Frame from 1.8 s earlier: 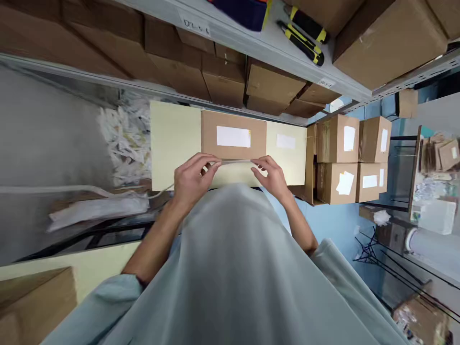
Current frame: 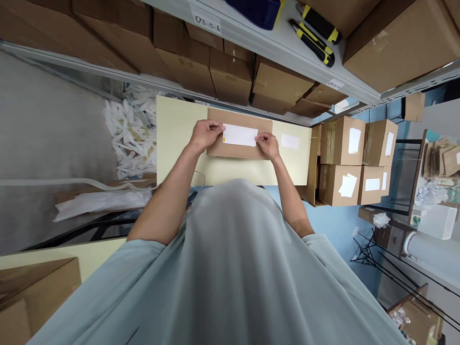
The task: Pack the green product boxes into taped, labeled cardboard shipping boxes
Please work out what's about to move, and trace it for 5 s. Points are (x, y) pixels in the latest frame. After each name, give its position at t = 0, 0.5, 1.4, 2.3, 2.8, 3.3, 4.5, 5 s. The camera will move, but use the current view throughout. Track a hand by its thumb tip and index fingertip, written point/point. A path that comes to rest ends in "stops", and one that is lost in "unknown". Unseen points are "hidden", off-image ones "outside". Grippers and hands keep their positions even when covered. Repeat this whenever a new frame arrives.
taped cardboard shipping box: (239, 134) (239, 134) (239, 134) (239, 134) (239, 134) (239, 134) (239, 134) (234, 153)
left hand: (226, 129)/(221, 128) (227, 129)/(222, 129) (228, 133)/(223, 130) (229, 133)/(223, 129) (228, 127)/(224, 118) (234, 143)/(226, 126) (213, 152)/(200, 140) (202, 150)/(201, 138)
right hand: (255, 137)/(255, 140) (255, 137)/(255, 140) (255, 139)/(255, 140) (250, 135)/(257, 139) (254, 132)/(255, 133) (248, 140)/(252, 127) (269, 159)/(273, 152) (263, 160)/(262, 154)

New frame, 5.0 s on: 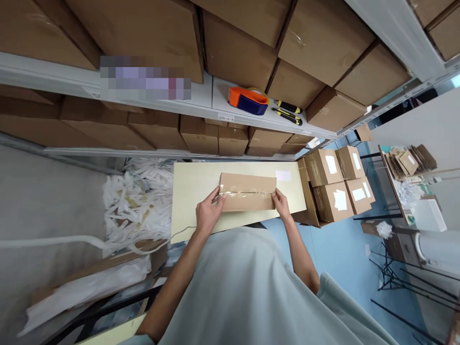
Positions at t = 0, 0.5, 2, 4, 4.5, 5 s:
taped cardboard shipping box: (247, 192) (250, 199) (392, 210) (355, 160) (363, 161) (363, 161)
left hand: (224, 195)/(220, 187) (237, 191)/(229, 187) (384, 201)/(376, 190) (358, 156)/(352, 150) (363, 185)/(355, 183) (342, 227)/(330, 220)
right hand: (272, 191)/(268, 188) (268, 209)/(269, 207) (386, 232)/(384, 232) unknown

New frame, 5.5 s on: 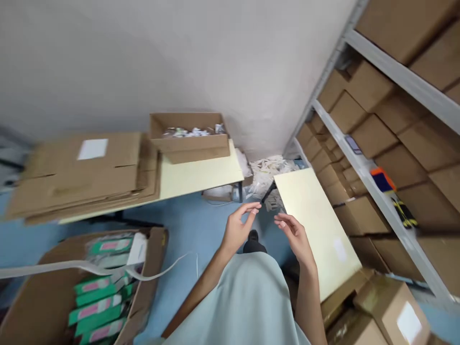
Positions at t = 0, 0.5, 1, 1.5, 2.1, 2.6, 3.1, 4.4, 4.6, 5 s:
green product box: hidden (92, 306) (92, 306) (92, 306) (92, 306) (92, 306) (98, 309) outside outside outside
left hand: (256, 209)/(259, 206) (186, 184)/(189, 182) (65, 262)/(70, 257) outside outside outside (93, 338)/(92, 340) outside outside outside
right hand: (280, 221)/(276, 216) (201, 167)/(200, 169) (43, 269)/(62, 269) outside outside outside outside outside outside outside

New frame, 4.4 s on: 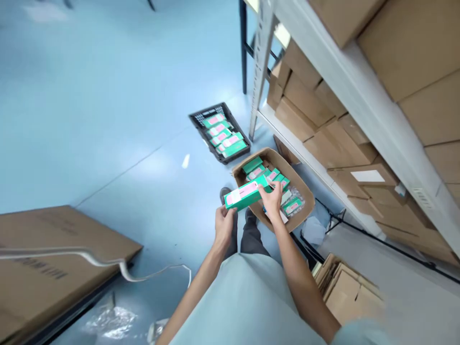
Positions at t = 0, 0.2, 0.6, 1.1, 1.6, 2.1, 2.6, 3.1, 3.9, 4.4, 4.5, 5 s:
green product box: (247, 193) (216, 213) outside outside outside outside outside outside outside outside outside outside
left hand: (233, 207)/(228, 206) (166, 261)/(177, 253) outside unknown
right hand: (259, 186)/(267, 185) (210, 223)/(224, 212) outside unknown

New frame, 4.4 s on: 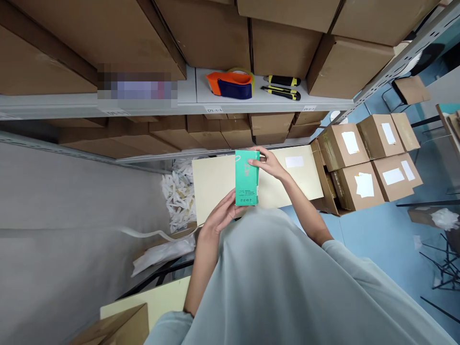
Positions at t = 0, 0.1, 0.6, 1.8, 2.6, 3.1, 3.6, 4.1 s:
green product box: (247, 177) (247, 177) (239, 183) (235, 192) (228, 201) (218, 207) (231, 186) (235, 200)
left hand: (237, 194)/(242, 186) (240, 195)/(241, 184) (244, 200)/(234, 190) (228, 205)/(229, 202) (225, 188)/(229, 188) unknown
right hand: (247, 162)/(247, 153) (245, 162)/(245, 153) (236, 161)/(234, 161) (239, 173)/(241, 167) (222, 222)/(228, 204) (227, 226)/(227, 215) (251, 162)/(253, 171) (245, 196)/(246, 208)

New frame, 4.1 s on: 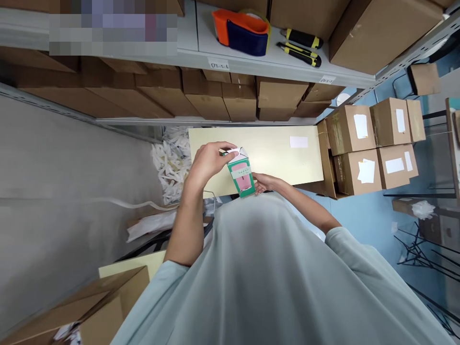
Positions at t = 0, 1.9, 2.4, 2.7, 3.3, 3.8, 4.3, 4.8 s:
green product box: (241, 172) (236, 162) (212, 162) (206, 153) (194, 149) stops
left hand: (238, 153)/(237, 150) (219, 161)/(225, 163) (204, 174)/(199, 172) (198, 167)/(194, 167) (173, 168)/(180, 163) (151, 279)/(158, 260) outside outside
right hand: (247, 171)/(248, 184) (238, 158)/(248, 161) (209, 147)/(207, 147) (200, 138)/(195, 136) (172, 154)/(181, 141) (161, 232)/(153, 200) outside/(153, 331) outside

